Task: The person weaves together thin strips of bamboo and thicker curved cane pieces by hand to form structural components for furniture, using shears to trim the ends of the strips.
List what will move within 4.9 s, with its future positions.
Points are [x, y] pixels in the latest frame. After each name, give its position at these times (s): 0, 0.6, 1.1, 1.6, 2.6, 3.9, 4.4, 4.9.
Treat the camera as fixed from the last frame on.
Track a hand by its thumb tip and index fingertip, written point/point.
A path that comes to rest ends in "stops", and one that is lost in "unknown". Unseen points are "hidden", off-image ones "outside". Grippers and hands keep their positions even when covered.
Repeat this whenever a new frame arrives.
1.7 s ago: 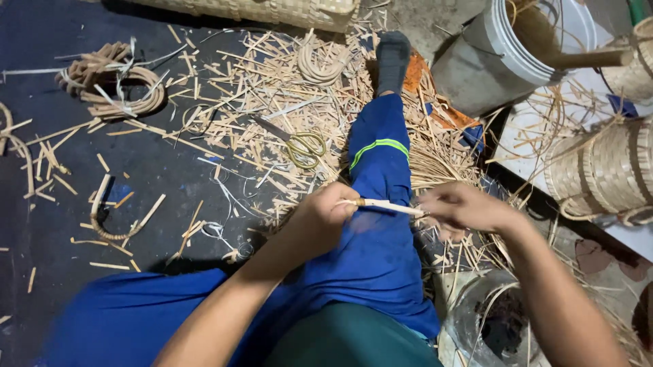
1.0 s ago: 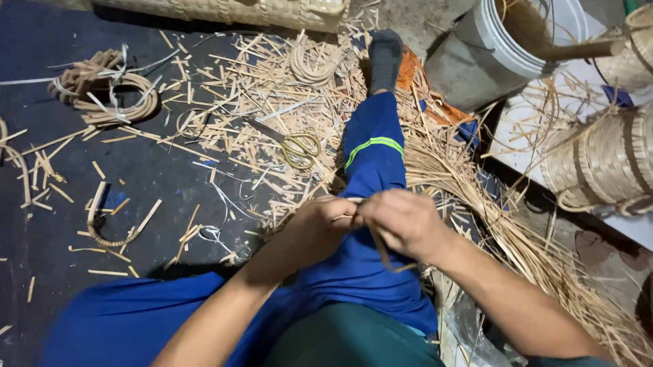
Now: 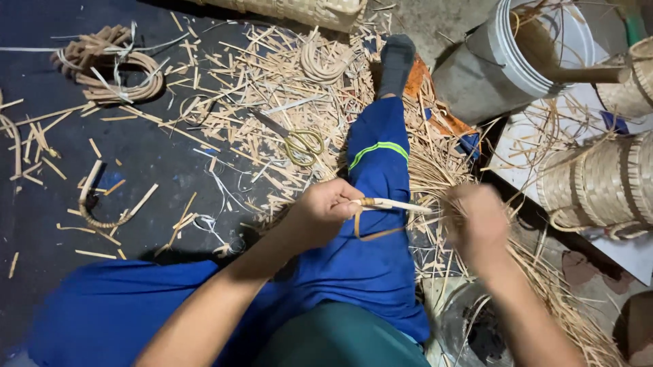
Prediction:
pale U-shaped cane piece: [380, 203] [379, 220] [382, 214] [366, 204] [388, 206] [373, 195] [367, 206] [379, 218]
thin tan bamboo wrapping strip: [388, 232] [409, 234] [421, 221] [370, 204] [395, 222] [394, 259] [380, 287] [440, 229]
left hand: [354, 207]/[358, 206] [374, 226]/[364, 214] [364, 214]/[372, 208] [356, 208]/[364, 204] [360, 211]/[362, 207] [360, 209]/[365, 207] [358, 212]/[359, 210] [361, 213]/[363, 205]
right hand: [434, 209]/[436, 200] [381, 208]/[381, 206] [385, 203]/[379, 204] [371, 232]/[364, 221] [436, 181]/[443, 168] [375, 212]/[375, 197] [365, 228]/[368, 219] [368, 191]/[364, 194]

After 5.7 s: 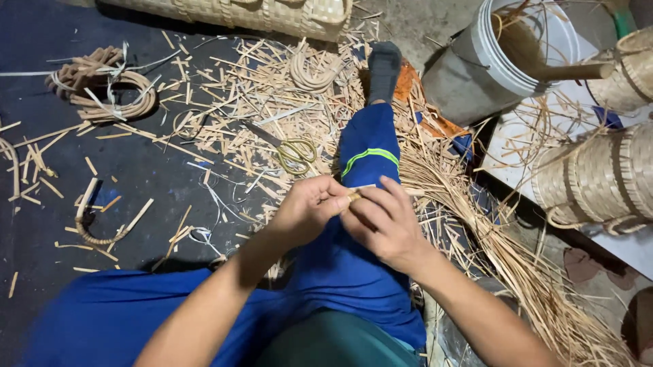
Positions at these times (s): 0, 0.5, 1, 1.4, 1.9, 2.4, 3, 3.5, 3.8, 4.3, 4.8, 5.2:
pale U-shaped cane piece: [355, 196] [376, 216] [377, 190] [358, 195] [380, 209] [382, 206] [364, 189] [382, 205] [385, 207] [385, 180] [371, 204] [387, 204]
thin tan bamboo wrapping strip: [435, 217] [436, 211] [368, 222] [378, 263] [423, 211] [424, 216] [418, 213] [413, 209] [426, 207] [370, 217] [398, 219] [428, 236]
left hand: [346, 200]/[350, 201] [356, 218]/[355, 206] [348, 201]/[351, 197] [350, 200]/[357, 195] [359, 208]/[357, 195] [359, 204]/[371, 196] [356, 193]/[364, 188] [366, 208]/[361, 198] [363, 206]/[369, 195] [358, 190]/[364, 187] [370, 213]/[364, 204] [366, 206]/[374, 197]
right hand: [360, 220]/[361, 218] [366, 192]/[366, 194] [448, 170]/[454, 159] [360, 226]/[355, 216] [369, 185]/[369, 187] [364, 181]/[368, 190] [368, 216]/[361, 207] [375, 187]/[374, 187] [365, 181]/[367, 190] [400, 197]/[396, 193] [378, 196]/[377, 191] [374, 181]/[379, 189]

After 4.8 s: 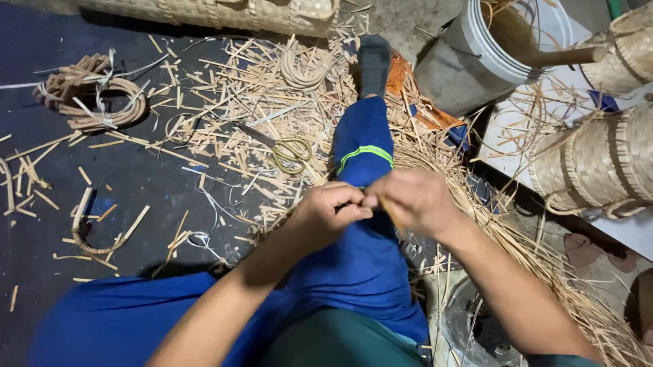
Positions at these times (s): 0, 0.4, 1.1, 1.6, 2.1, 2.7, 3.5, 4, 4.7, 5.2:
pale U-shaped cane piece: [367, 203] [384, 202] [373, 181] [381, 184] [367, 189] [388, 203] [394, 178] [388, 194] [379, 173] [378, 170]
thin tan bamboo wrapping strip: [394, 217] [426, 233] [401, 232] [380, 232] [382, 212] [384, 190] [374, 176] [468, 155] [389, 152] [362, 190]
left hand: [366, 212]/[360, 204] [362, 206]/[369, 196] [352, 196]/[358, 189] [360, 201]/[365, 191] [361, 199]/[367, 192] [366, 206]/[370, 197] [353, 183]/[357, 173] [351, 193]/[358, 184] [353, 187]/[357, 179] [354, 185]/[358, 173]
right hand: [374, 195]/[372, 190] [370, 181]/[375, 188] [373, 206]/[366, 194] [390, 221]/[380, 204] [370, 216]/[366, 204] [379, 185]/[377, 190] [376, 202]/[376, 192] [519, 154]/[511, 140] [362, 196]/[366, 176] [363, 200]/[358, 196]

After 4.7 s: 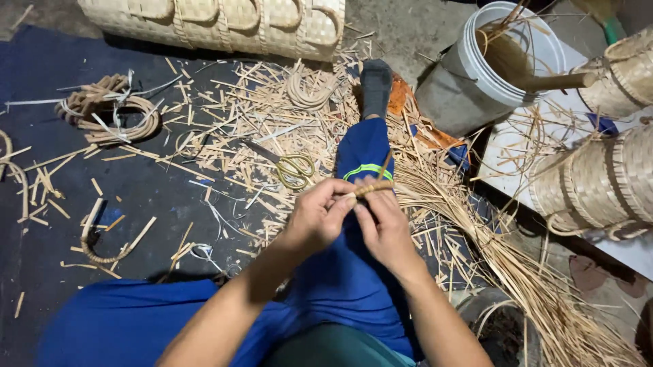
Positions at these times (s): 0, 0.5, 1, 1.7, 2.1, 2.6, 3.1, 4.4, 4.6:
pale U-shaped cane piece: [375, 187] [375, 184] [377, 188] [379, 192] [383, 217] [386, 202] [374, 183] [389, 209] [383, 196]
thin tan bamboo wrapping strip: [385, 166] [359, 202] [365, 205] [373, 252] [416, 266] [457, 234] [358, 206] [445, 234] [409, 199]
left hand: [350, 200]/[354, 192] [351, 198]/[356, 187] [357, 202]/[359, 195] [361, 206]/[363, 200] [368, 219]/[369, 217] [362, 207]/[369, 200] [349, 196]/[355, 189] [375, 212]/[380, 203] [362, 201]/[367, 193]
right hand: [359, 208]/[362, 188] [360, 212]/[355, 209] [370, 218]/[365, 208] [375, 235]/[365, 218] [379, 199]/[381, 199] [394, 175]/[396, 189] [372, 212]/[369, 201] [374, 183]/[392, 196] [394, 166]/[401, 177]

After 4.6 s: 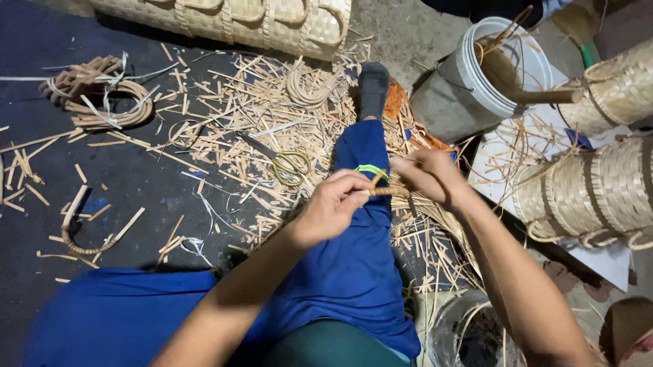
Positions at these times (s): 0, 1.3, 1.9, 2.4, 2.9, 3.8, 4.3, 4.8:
pale U-shaped cane piece: [386, 192] [385, 201] [378, 185] [363, 224] [356, 207] [334, 219] [327, 233] [308, 187]
thin tan bamboo wrapping strip: [408, 196] [370, 152] [372, 169] [454, 286] [340, 230] [296, 225] [300, 231] [279, 215]
left hand: [365, 196]/[370, 188] [373, 204]/[378, 195] [364, 199]/[367, 188] [355, 264]/[359, 256] [333, 233]/[342, 220] [287, 222]/[296, 204] [290, 237]/[295, 226] [263, 200]/[269, 185]
right hand: [395, 163]/[401, 174] [372, 177]/[383, 192] [373, 206]/[373, 201] [362, 273]/[368, 270] [344, 250]/[341, 261] [310, 241]/[294, 242] [319, 223]/[311, 209] [294, 221]/[280, 223]

